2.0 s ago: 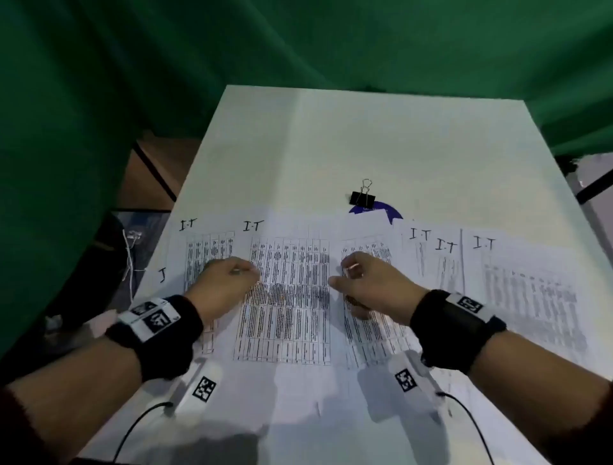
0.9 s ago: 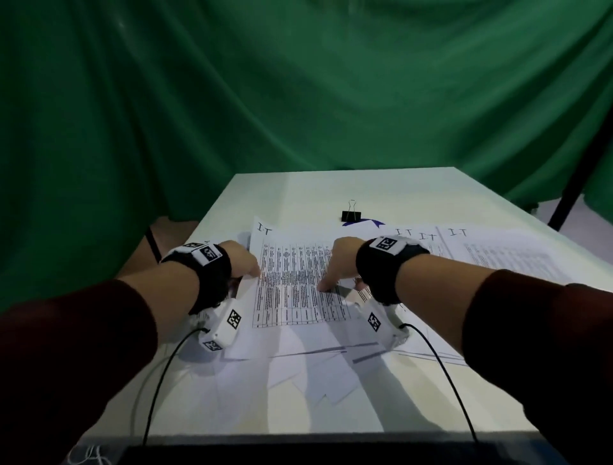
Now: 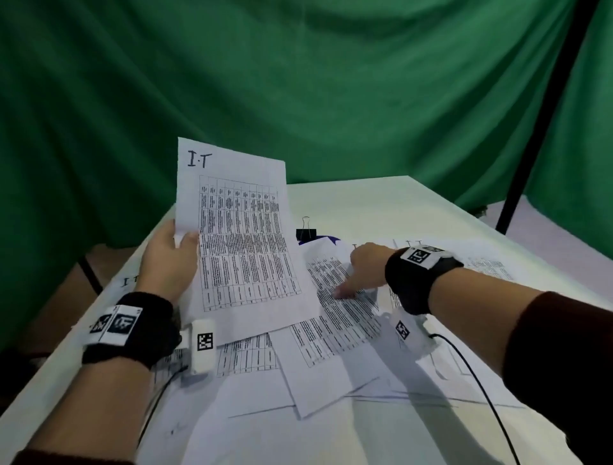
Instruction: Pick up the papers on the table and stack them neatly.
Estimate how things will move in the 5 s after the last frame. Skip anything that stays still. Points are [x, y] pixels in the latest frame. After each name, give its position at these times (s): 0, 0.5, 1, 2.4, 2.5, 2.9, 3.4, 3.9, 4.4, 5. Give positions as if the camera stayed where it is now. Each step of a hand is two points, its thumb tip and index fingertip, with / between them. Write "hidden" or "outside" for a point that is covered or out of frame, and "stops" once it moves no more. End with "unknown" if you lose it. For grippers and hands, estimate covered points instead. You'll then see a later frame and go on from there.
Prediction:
printed sheet marked I.T: [243, 242] [241, 225] [243, 232] [257, 227] [243, 228] [232, 221] [234, 179] [269, 193] [270, 182] hidden
printed sheet marked I.T: [335, 312] [334, 310] [337, 289] [359, 184] [331, 204] [302, 235] [317, 205] [334, 208] [334, 202] [321, 186]
printed sheet marked I.T: [247, 350] [247, 350] [247, 350] [247, 350] [247, 350] [247, 350] [247, 350] [265, 324] [242, 258] [287, 179]
left hand: [194, 232]/[197, 222] [190, 217]/[195, 209] [197, 222]/[202, 212] [208, 220]/[217, 210] [220, 219]/[230, 210] [238, 223]/[246, 216] [225, 237]/[229, 229] [246, 300]/[202, 298] [208, 228]/[206, 230] [247, 161]/[265, 174]
right hand: [329, 291]/[365, 281] [342, 286]/[358, 268] [345, 279]/[363, 274] [388, 187]/[385, 179] [362, 200]/[360, 195] [343, 219]/[343, 210] [348, 228]/[345, 218] [362, 224]/[361, 215] [364, 220]/[362, 213] [359, 214]/[356, 200]

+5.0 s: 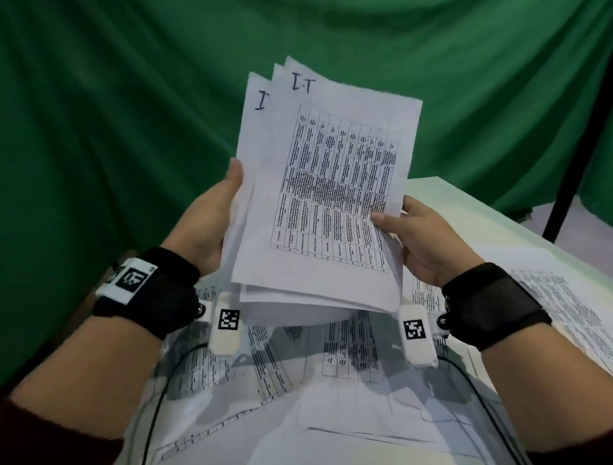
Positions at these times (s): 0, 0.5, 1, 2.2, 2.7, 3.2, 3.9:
printed sheet marked I.T: [331, 190] [398, 188] [400, 165] hidden hidden hidden hidden
printed sheet marked I.T: [257, 182] [231, 138] [315, 192] [327, 206] [310, 208] [268, 184] hidden
printed sheet marked I.T: [560, 307] [560, 307] [560, 307] [532, 309] [492, 156] [350, 207] [331, 217]
printed sheet marked I.T: hidden hidden hidden hidden [502, 320] [502, 320] [519, 321]
left hand: [246, 166]/[269, 178] [183, 137]/[198, 140] [270, 192]/[274, 198] [286, 204]/[284, 193] [277, 206]/[277, 194] [284, 193]/[283, 184] [286, 200]/[290, 191]
right hand: [373, 220]/[370, 205] [444, 205]/[442, 199] [386, 213]/[383, 198] [547, 295]/[575, 274] [547, 149]/[537, 145] [399, 211]/[390, 207] [497, 283]/[558, 288]

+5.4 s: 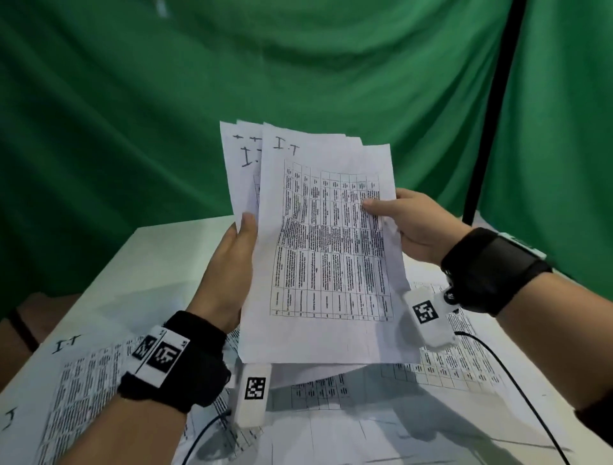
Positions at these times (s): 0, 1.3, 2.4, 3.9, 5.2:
printed sheet marked I.T: [249, 187] [238, 200] hidden hidden hidden
printed sheet marked I.T: [328, 244] [300, 250] hidden hidden hidden
printed sheet marked I.T: [455, 350] [432, 312] [292, 249] [300, 253] [292, 268]
printed sheet marked I.T: [91, 393] [91, 393] [91, 393] [102, 423] [79, 296]
left hand: [253, 207]/[263, 209] [244, 243]/[253, 225] [228, 220]/[246, 215] [67, 435]/[24, 415] [16, 230]/[19, 241]
right hand: [364, 206]/[358, 198] [440, 288]/[452, 275] [340, 229]/[352, 238] [338, 258]/[334, 253] [332, 268]/[326, 265]

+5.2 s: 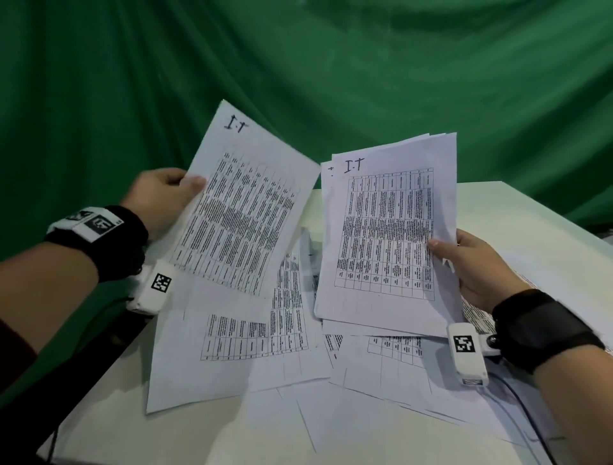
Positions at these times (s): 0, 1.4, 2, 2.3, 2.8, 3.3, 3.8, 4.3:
printed sheet marked I.T: [236, 221] [369, 239] [373, 239] [375, 240] [374, 242] [376, 241] [407, 228] hidden
printed sheet marked I.T: [244, 334] [244, 334] [244, 334] [254, 315] [249, 315] [252, 194] [345, 225] [378, 244]
left hand: [204, 176]/[205, 184] [312, 218]/[317, 218] [288, 218]/[284, 225] [236, 300]/[209, 281] [214, 307]/[201, 305] [227, 152]/[223, 159] [303, 189]/[297, 206] [318, 209]/[314, 203]
right hand: [428, 242]/[423, 239] [419, 242]/[409, 237] [410, 255]/[406, 245] [413, 255]/[408, 245] [414, 257]/[408, 246] [413, 256]/[409, 244] [407, 247]/[399, 231] [403, 229]/[395, 225]

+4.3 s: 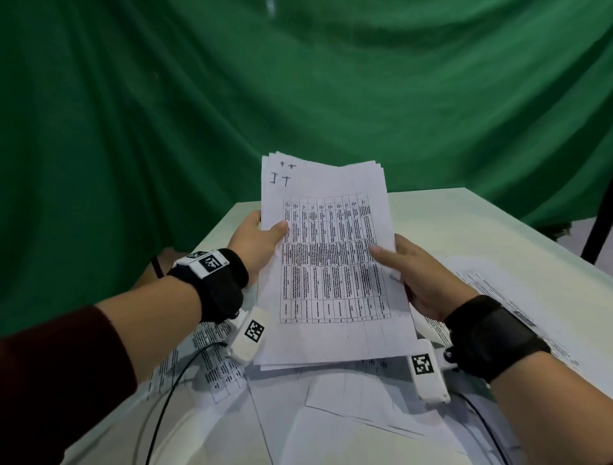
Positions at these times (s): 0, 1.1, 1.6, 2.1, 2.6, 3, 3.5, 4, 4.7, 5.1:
printed sheet marked I.T: [331, 259] [349, 256] [351, 258] [349, 262] [362, 251] [377, 241] hidden hidden hidden hidden
printed sheet marked I.T: hidden [282, 335] [275, 338] [274, 331] [246, 247] [282, 214] [326, 257] [355, 246] stops
printed sheet marked I.T: hidden hidden hidden hidden [285, 373] [285, 373] [285, 373] [273, 351] [268, 329] [240, 241]
left hand: [286, 221]/[282, 214] [268, 315]/[229, 314] [253, 328]/[239, 315] [274, 327]/[247, 328] [212, 213]/[215, 210] [234, 189]/[236, 192] [282, 224]/[273, 217] [254, 302]/[209, 308] [242, 275]/[243, 274] [196, 176]/[197, 179]
right hand: [368, 239]/[361, 235] [389, 256]/[380, 243] [387, 257]/[378, 245] [386, 259]/[377, 245] [400, 254]/[392, 241] [389, 257]/[382, 244] [389, 225]/[361, 239] [394, 258]/[387, 243] [393, 260]/[383, 248] [394, 260]/[384, 249]

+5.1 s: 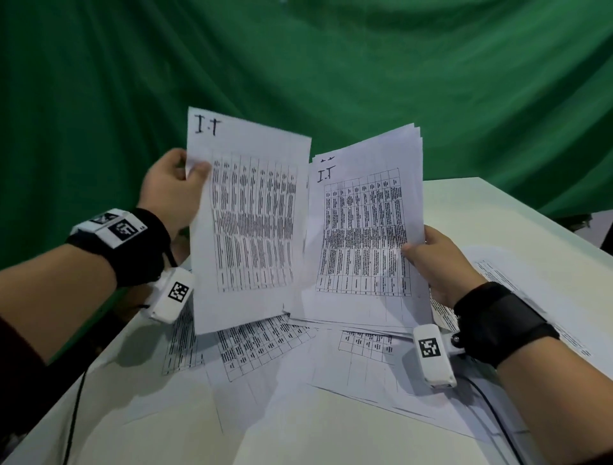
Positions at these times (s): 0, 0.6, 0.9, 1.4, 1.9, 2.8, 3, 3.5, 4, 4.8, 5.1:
printed sheet marked I.T: [251, 222] [313, 241] [330, 246] [341, 238] [344, 243] [346, 246] [346, 245] [349, 246] [352, 248] hidden hidden
printed sheet marked I.T: [257, 345] [257, 345] [257, 345] [257, 345] [245, 321] [251, 301] [247, 299] [249, 298] [219, 193] [335, 230] [336, 243]
left hand: [207, 163]/[209, 166] [255, 178]/[258, 180] [263, 188]/[254, 191] [261, 232]/[252, 245] [228, 296]/[206, 286] [231, 273]/[233, 271] [229, 269]/[229, 275] [230, 277]/[214, 282] [186, 164]/[187, 170] [290, 216]/[278, 211] [294, 213]/[294, 202]
right hand: [403, 248]/[394, 237] [382, 251]/[370, 235] [385, 237]/[365, 230] [382, 246]/[372, 229] [386, 251]/[376, 235] [388, 252]/[378, 238] [389, 253]/[378, 238] [391, 253]/[379, 239] [391, 255]/[380, 241] [391, 240]/[373, 226] [375, 245]/[368, 231]

